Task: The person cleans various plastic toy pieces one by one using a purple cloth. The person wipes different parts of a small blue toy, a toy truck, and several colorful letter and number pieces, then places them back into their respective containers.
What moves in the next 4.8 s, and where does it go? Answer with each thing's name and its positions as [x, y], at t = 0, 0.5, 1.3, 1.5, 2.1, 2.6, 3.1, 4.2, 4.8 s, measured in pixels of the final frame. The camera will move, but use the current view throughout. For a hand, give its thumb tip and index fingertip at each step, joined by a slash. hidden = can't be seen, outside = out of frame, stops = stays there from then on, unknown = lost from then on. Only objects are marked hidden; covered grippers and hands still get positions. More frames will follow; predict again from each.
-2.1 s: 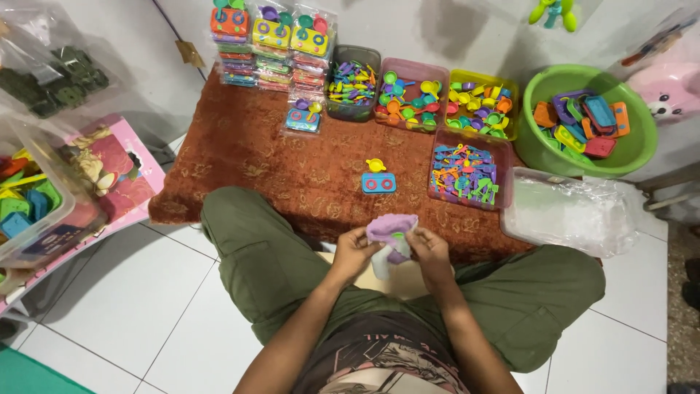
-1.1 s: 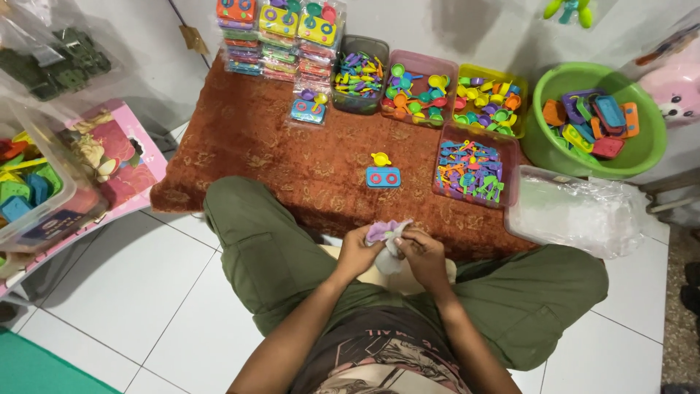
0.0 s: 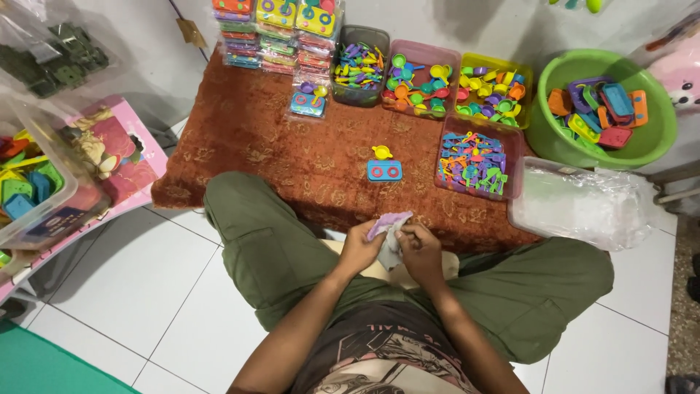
right hand: [398, 235]/[399, 233] [402, 237]/[392, 230] [404, 239]/[388, 231] [403, 236]/[391, 222] [403, 239]/[390, 223] [408, 235]/[405, 225] [404, 240]/[402, 234] [402, 238]/[406, 237] [403, 228]/[411, 225]

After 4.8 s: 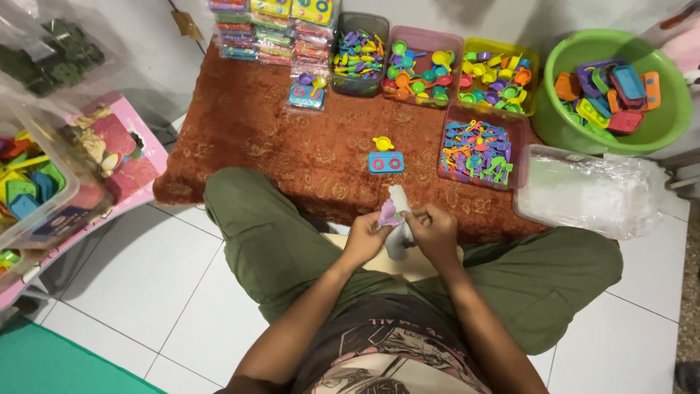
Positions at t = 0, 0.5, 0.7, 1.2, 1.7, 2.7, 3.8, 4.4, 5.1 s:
purple cloth: [395, 217] [394, 215] [398, 222] [398, 225] [394, 224] [399, 221] [395, 232] stops

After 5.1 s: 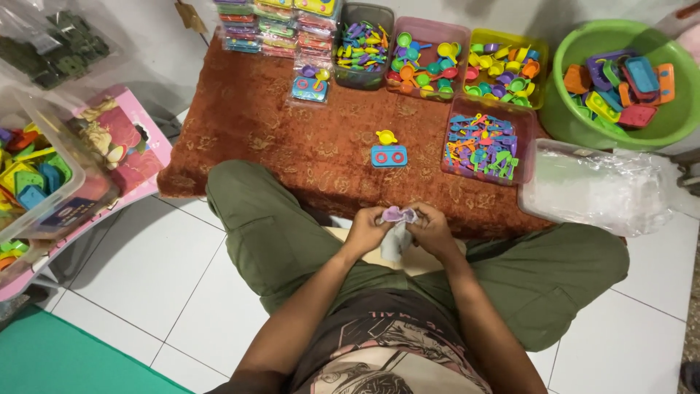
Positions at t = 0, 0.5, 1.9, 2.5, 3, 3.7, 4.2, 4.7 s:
purple cloth: [396, 230] [399, 223] [350, 197] [295, 167] [313, 177] [348, 185] [361, 189] [363, 194]
green toy frying pan: hidden hidden [402, 152] [396, 133] stops
pair of yellow toy utensils: hidden hidden hidden hidden hidden [355, 177] [361, 192] [373, 189]
left hand: [396, 224]/[398, 217] [395, 216]/[393, 207] [331, 191]/[334, 185] [244, 166]/[279, 144] [291, 185]/[299, 176] [339, 183]/[357, 181] [354, 184]/[368, 189] [355, 175]/[372, 184]
right hand: [406, 225]/[403, 213] [416, 215]/[411, 203] [408, 150]/[409, 146] [347, 55]/[344, 50] [333, 50]/[331, 50] [364, 191]/[357, 177] [367, 202]/[361, 189] [379, 195]/[372, 192]

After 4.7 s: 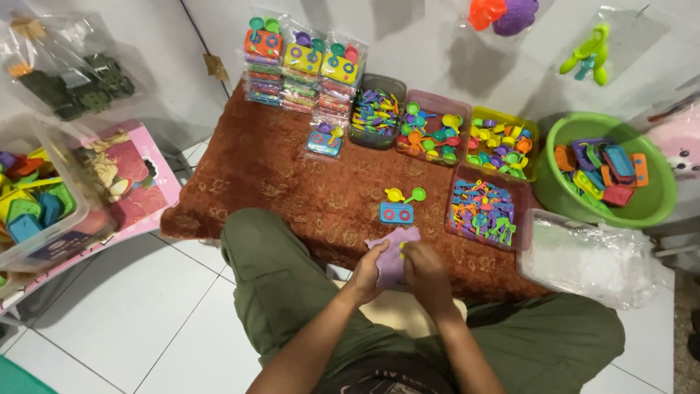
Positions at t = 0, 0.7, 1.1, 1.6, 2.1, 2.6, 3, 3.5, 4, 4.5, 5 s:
right hand: [407, 256]/[401, 254] [410, 253]/[402, 254] [406, 255]/[396, 256] [399, 258]/[390, 258] [416, 252]/[407, 253] [415, 250]/[408, 251] [411, 252]/[403, 253] [403, 255]/[396, 252] [429, 246]/[441, 236] [400, 264]/[397, 255] [403, 261]/[398, 249]

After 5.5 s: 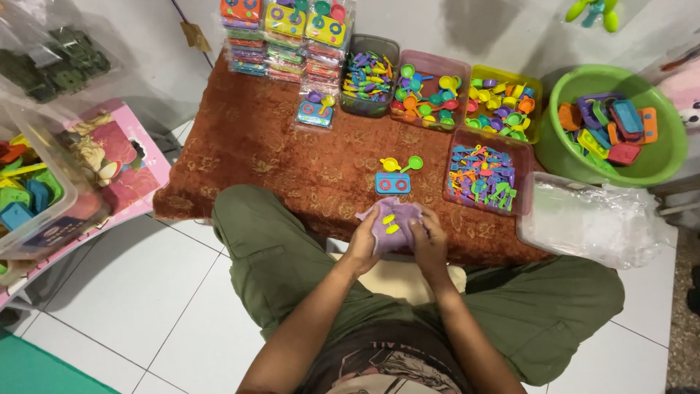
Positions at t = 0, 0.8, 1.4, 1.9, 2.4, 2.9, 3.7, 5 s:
right hand: [412, 223]/[405, 218] [394, 232]/[393, 233] [393, 232]/[390, 234] [400, 232]/[400, 230] [397, 230]/[395, 230] [392, 235]/[391, 226] [403, 237]/[395, 227] [401, 236]/[398, 232]

